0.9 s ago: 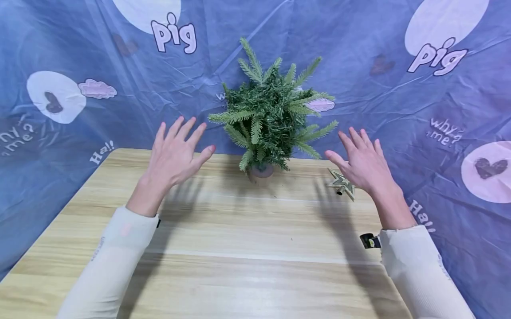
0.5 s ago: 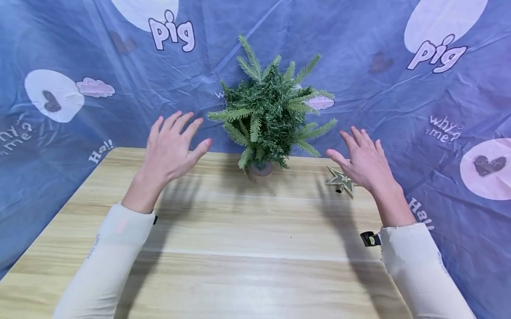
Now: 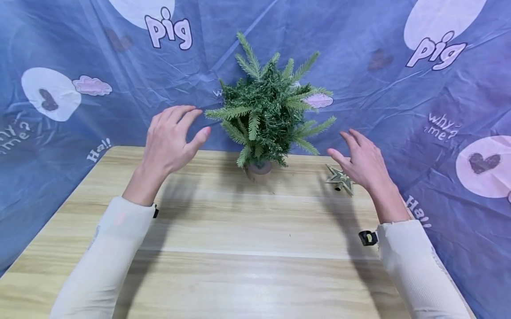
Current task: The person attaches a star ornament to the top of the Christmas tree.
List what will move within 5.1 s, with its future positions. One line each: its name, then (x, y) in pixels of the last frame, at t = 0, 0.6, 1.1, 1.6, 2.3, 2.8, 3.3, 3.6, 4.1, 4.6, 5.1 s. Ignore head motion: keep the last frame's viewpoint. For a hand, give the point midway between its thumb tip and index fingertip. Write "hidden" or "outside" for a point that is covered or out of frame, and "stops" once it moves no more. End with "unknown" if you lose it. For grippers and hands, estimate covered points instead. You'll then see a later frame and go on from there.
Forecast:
left hand: (207, 118) (216, 99) (230, 89) (245, 82) (252, 75) (258, 84) (259, 96) unknown
right hand: (342, 139) (346, 143) (346, 149) (349, 154) (353, 164) (355, 169) (355, 172) (355, 174) (358, 177) (360, 183) (361, 182)

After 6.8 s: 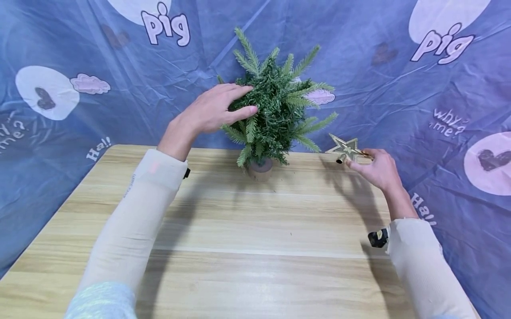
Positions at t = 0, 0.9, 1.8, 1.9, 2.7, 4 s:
gold star tree topper: (346, 149) (350, 137) (353, 122) (353, 120) (356, 102) (354, 79)
right hand: (363, 154) (367, 144) (370, 130) (371, 127) (374, 108) (374, 84)

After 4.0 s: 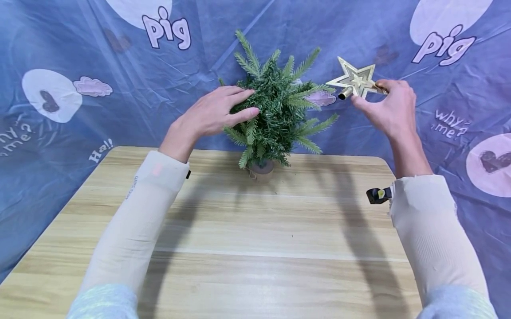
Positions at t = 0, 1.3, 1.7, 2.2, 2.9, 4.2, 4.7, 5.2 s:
gold star tree topper: (355, 81) (341, 61) (333, 57) (325, 49) (307, 44) (295, 36) (291, 35) (290, 36)
right hand: (374, 86) (359, 67) (351, 62) (341, 54) (324, 49) (311, 41) (305, 43) (304, 45)

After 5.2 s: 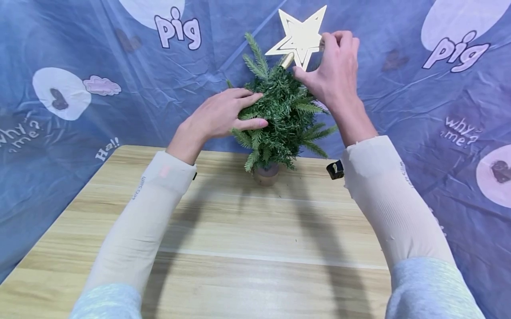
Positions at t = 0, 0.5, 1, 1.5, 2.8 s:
gold star tree topper: (300, 39) (297, 38) (289, 42) (283, 43) (281, 43)
right hand: (314, 49) (311, 55) (309, 53) (306, 49) (304, 51)

